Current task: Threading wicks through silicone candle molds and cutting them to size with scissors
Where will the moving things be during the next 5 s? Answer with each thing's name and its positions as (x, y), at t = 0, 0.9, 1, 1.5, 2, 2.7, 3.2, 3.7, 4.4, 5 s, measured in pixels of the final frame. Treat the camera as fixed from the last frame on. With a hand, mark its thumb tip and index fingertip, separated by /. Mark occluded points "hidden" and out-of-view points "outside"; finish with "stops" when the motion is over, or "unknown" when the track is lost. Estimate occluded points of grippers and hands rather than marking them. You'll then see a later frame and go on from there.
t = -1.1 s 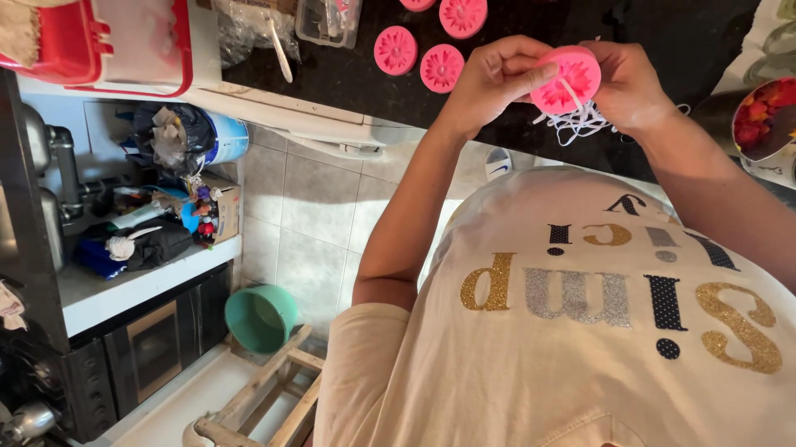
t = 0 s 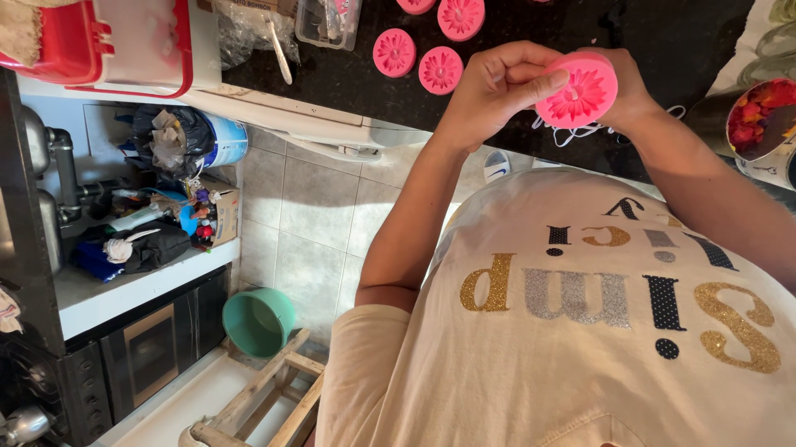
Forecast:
pink silicone flower mold: (576, 91) (561, 69) (563, 69) (556, 82) (550, 84) (486, 87) (479, 80) (484, 91) (491, 96) (496, 43)
black scissors: hidden hidden hidden hidden hidden (627, 133) (637, 139) (567, 146) (564, 146) (643, 103)
tangled white wick cord: (572, 130) (575, 109) (577, 107) (588, 102) (581, 103) stops
left hand: (563, 80)/(568, 66) (535, 60)/(536, 48) (536, 72)/(535, 61) (537, 88)/(539, 85) (536, 92)/(539, 91) (497, 88)/(503, 73) (482, 64)/(498, 68) (488, 77)/(500, 76) (494, 86)/(503, 79) (518, 62)/(489, 11)
right hand: (554, 94)/(565, 83) (543, 118)/(568, 29) (548, 123)/(567, 30) (544, 129)/(554, 44) (540, 130)/(546, 47) (620, 147)/(642, 119) (623, 141)/(634, 132) (603, 169)/(568, 173) (588, 180)/(576, 178) (641, 139)/(660, 124)

